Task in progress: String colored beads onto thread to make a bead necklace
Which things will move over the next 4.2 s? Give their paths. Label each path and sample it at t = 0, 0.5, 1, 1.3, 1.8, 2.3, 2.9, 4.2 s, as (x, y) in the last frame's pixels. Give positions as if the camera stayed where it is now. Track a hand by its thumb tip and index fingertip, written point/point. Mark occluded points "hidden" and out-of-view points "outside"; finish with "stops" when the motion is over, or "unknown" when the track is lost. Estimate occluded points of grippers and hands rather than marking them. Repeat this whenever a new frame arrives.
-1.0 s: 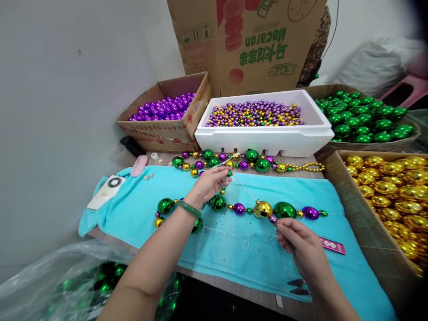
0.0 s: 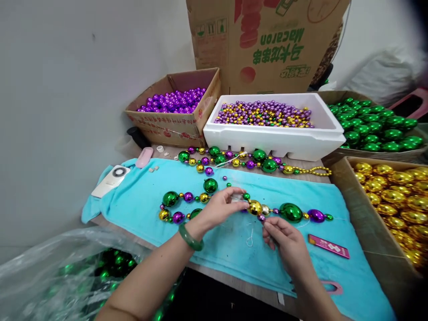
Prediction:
long beading needle: (253, 206) (259, 201) (246, 200) (243, 204) (245, 204) (248, 206) (251, 206) (253, 207)
medium purple bead: (209, 171) (211, 170) (217, 170) (216, 178) (226, 185) (234, 189) (245, 191) (243, 194)
small gold bead: hidden (228, 189) (228, 189) (228, 189) hidden hidden hidden (228, 175)
left hand: (244, 201)/(243, 190) (210, 173)/(215, 169) (213, 166)/(218, 169) (210, 173)/(218, 176) (225, 184)/(225, 179) (232, 189)/(235, 181) (245, 198)/(247, 183) (226, 173)/(230, 172)
right hand: (264, 222)/(264, 226) (272, 220)/(273, 224) (268, 224)/(267, 229) (264, 225)/(264, 231) (266, 226)/(265, 229) (263, 224)/(264, 228) (264, 226)/(265, 229) (271, 228)/(271, 230)

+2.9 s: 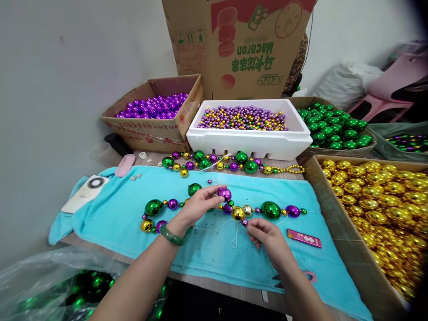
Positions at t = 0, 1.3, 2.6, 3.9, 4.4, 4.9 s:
long beading needle: (234, 208) (236, 209) (234, 210) (248, 187) (250, 187) (251, 188)
multicolored bead necklace strand: (184, 204) (184, 204) (184, 204) (175, 217) (205, 207) (200, 211)
medium gold bead: (238, 213) (242, 215) (240, 216) (201, 237) stops
small purple bead: (245, 222) (250, 223) (248, 225) hidden hidden (193, 233)
small green bead: (231, 203) (233, 205) (230, 207) hidden hidden (212, 249)
medium purple bead: (225, 194) (225, 197) (221, 200) (204, 273) stops
small gold bead: hidden (209, 180) (208, 184) (227, 243) (231, 237) (239, 250)
left hand: (226, 201)/(228, 186) (207, 178)/(212, 176) (207, 185)/(208, 183) (229, 198)/(233, 181) (231, 242)/(234, 239) (203, 205)/(205, 197)

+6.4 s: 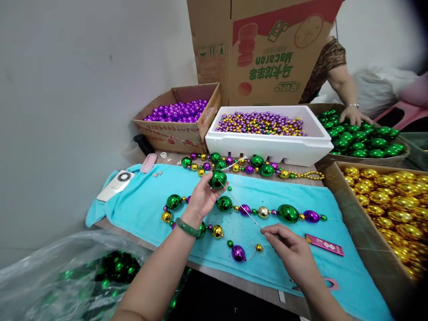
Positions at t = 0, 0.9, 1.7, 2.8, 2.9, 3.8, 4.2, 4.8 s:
long beading needle: (243, 209) (250, 209) (263, 195) (251, 200) (250, 201) (246, 205) (247, 206) (251, 204)
large green bead: (218, 180) (235, 189) (271, 209) (260, 213) (260, 212) (254, 214) (255, 216) (259, 215)
small purple bead: hidden hidden hidden (235, 176) (238, 180) (243, 201) (243, 202) (248, 201)
medium gold bead: (202, 173) (202, 173) (202, 173) (202, 173) (202, 173) (221, 174) (224, 177) (236, 183)
left hand: (213, 173)/(215, 174) (244, 198)/(222, 169) (228, 183)/(231, 181) (236, 176)/(236, 175) (239, 178)/(238, 177) (219, 169)/(223, 171) (222, 171)/(227, 173) (238, 182)/(238, 176)
right hand: (266, 232)/(262, 236) (265, 228)/(263, 231) (279, 222)/(279, 227) (269, 224)/(268, 229) stops

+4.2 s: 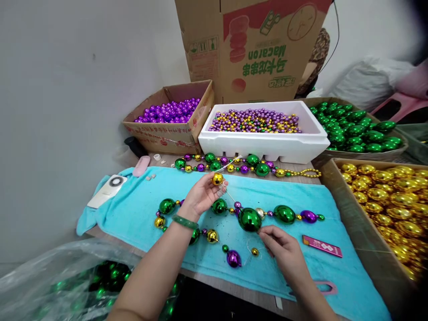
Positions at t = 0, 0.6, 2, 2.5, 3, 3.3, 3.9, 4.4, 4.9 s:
long beading needle: (241, 210) (245, 208) (251, 207) (250, 207) (250, 209) (251, 209) (257, 204) (273, 196) hidden
medium purple bead: (233, 259) (233, 259) (233, 259) (233, 259) (233, 259) (233, 259) (233, 259) (233, 259) (242, 249)
large green bead: (249, 219) (254, 219) (258, 217) (258, 218) (258, 220) (258, 220) (258, 243) (259, 267) (259, 284)
small purple bead: (237, 205) (242, 204) (248, 204) (248, 204) (248, 206) (248, 206) hidden hidden hidden
medium gold bead: (217, 179) (229, 186) (241, 195) (242, 195) (241, 196) (241, 197) (261, 229) (266, 255) (288, 287)
small green bead: hidden hidden (227, 176) (229, 180) (226, 178) (228, 180) (258, 215) hidden hidden
left hand: (214, 174)/(219, 176) (230, 186)/(230, 179) (226, 175)/(231, 173) (227, 178)/(233, 176) (225, 177)/(231, 174) (228, 179)/(231, 174) (259, 190)/(258, 193) (273, 171)/(276, 171) (263, 276)/(256, 230)
right hand: (260, 232)/(259, 237) (262, 231)/(262, 235) (267, 228)/(267, 232) (267, 229)/(268, 233) (267, 230)/(269, 235) (267, 231)/(269, 235) (275, 239)/(272, 227) (277, 233)/(277, 232) (394, 220)/(408, 227)

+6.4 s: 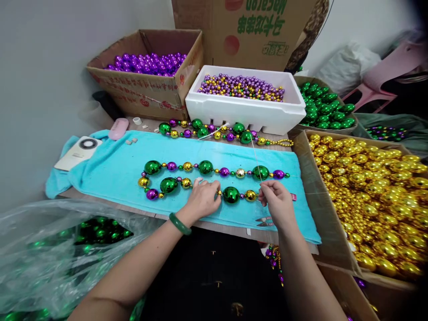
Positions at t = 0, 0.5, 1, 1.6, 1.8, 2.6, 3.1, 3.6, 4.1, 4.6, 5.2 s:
long beading needle: (256, 159) (292, 164) (239, 171) (228, 168) (230, 169) hidden hidden hidden hidden hidden (244, 171)
medium purple bead: hidden hidden (199, 189) (192, 184) (189, 182) stops
large green bead: (231, 194) (237, 197) (237, 193) (235, 194) (236, 195) (234, 197) (234, 197) (237, 198) (239, 199) (236, 198) (233, 198)
left hand: (218, 195)/(219, 192) (212, 198)/(214, 194) (230, 197)/(228, 196) (207, 174)/(209, 179) (204, 174)/(207, 178) (212, 193)/(212, 193) (215, 197)/(219, 189) (220, 200)/(219, 198) (213, 197)/(213, 195) (217, 195)/(218, 190) (211, 196)/(213, 189)
right hand: (262, 185)/(264, 186) (296, 183)/(299, 180) (251, 192)/(243, 189) (234, 196)/(236, 188) (236, 197)/(238, 188) (274, 189)/(272, 184) (280, 187)/(277, 183) (224, 200)/(220, 192) (236, 193)/(231, 195) (227, 195)/(224, 196) (255, 187)/(251, 184)

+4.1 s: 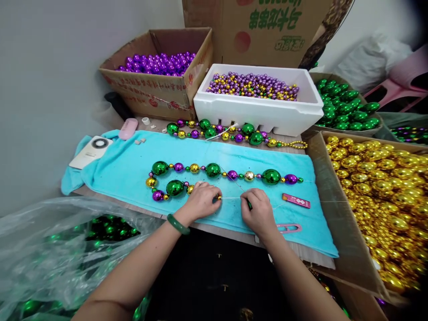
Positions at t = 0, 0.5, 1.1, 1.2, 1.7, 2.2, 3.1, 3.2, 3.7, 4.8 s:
long beading needle: hidden hidden (253, 175) (266, 172) (319, 159) (294, 165) hidden hidden hidden (421, 143)
medium gold bead: (191, 189) (191, 189) (191, 189) (191, 189) (191, 189) (191, 189) (191, 189) (191, 189) (174, 186) (165, 181)
small purple bead: (187, 184) (187, 184) (187, 184) (187, 184) (187, 184) (187, 184) (187, 184) (187, 184) (166, 178) hidden
small green bead: hidden hidden hidden hidden hidden (188, 186) (188, 186) (188, 186) (180, 183) hidden
medium purple bead: (197, 186) (197, 186) (197, 186) (197, 186) (197, 186) (197, 186) (197, 186) (197, 186) (188, 184) hidden
small gold bead: (219, 198) (224, 195) (219, 195) (218, 195) (211, 190) (211, 190) (211, 190) (211, 190) (201, 190) hidden
large green bead: (248, 204) (245, 203) (241, 203) (241, 203) (237, 194) (232, 192) (222, 187) (222, 187) (213, 189) (181, 179)
small purple bead: (255, 206) (255, 206) (255, 206) (255, 206) (253, 194) (237, 188) (237, 188) (237, 188) (225, 187) hidden
medium gold bead: hidden hidden (260, 200) (260, 200) (263, 194) (246, 189) (246, 189) (246, 189) (234, 186) hidden
small green bead: (278, 205) (278, 205) (278, 205) (278, 205) (278, 193) (256, 191) (256, 191) (256, 191) (242, 182) (211, 191)
left hand: (220, 201)/(220, 199) (224, 199)/(225, 194) (218, 200)/(220, 192) (215, 199)/(216, 192) (202, 192)/(200, 194) (241, 198)/(243, 187) (156, 182)/(149, 170) (149, 180)/(142, 172) (140, 161)/(143, 154) (206, 192)/(207, 192)
right hand: (245, 198)/(239, 199) (235, 200)/(231, 200) (265, 192)/(261, 190) (282, 190)/(280, 186) (331, 189)/(334, 189) (297, 193)/(294, 184) unknown

